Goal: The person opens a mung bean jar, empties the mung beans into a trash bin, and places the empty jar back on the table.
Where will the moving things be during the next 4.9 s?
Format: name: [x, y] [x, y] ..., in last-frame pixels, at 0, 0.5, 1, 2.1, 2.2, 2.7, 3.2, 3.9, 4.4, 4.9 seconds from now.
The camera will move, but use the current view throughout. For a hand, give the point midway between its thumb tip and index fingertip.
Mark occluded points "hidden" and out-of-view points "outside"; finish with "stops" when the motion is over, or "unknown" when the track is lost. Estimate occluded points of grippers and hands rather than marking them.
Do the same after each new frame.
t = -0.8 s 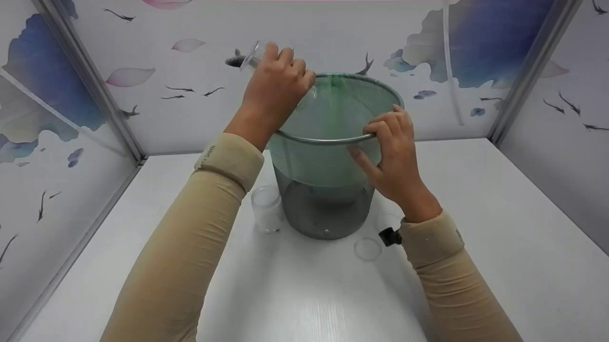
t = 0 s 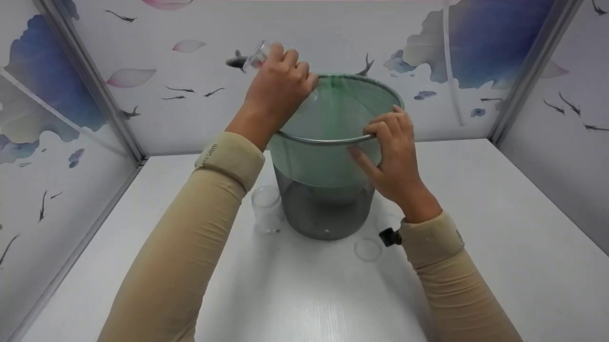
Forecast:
clear plastic mung bean jar: [282, 76] [284, 76] [285, 76] [289, 78] [289, 78] [297, 77] [287, 79] [258, 88] [239, 104] [227, 135]
left hand: [299, 82] [300, 83] [302, 83] [304, 91] [304, 91] [317, 88] [303, 91] [284, 82] [262, 104] [255, 135]

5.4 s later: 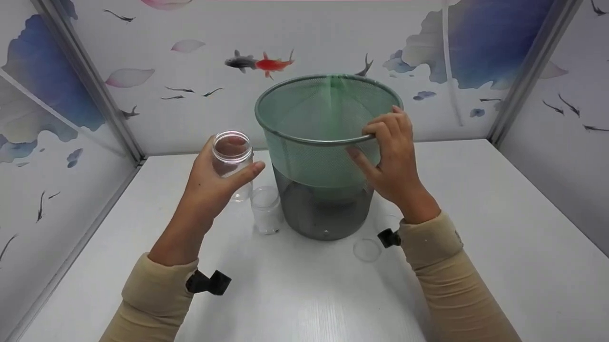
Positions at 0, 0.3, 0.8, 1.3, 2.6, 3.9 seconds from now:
clear plastic mung bean jar: [234, 166] [249, 185] [276, 216] [290, 234] [296, 236] [298, 237]
left hand: [257, 154] [269, 174] [295, 207] [308, 225] [312, 225] [236, 182]

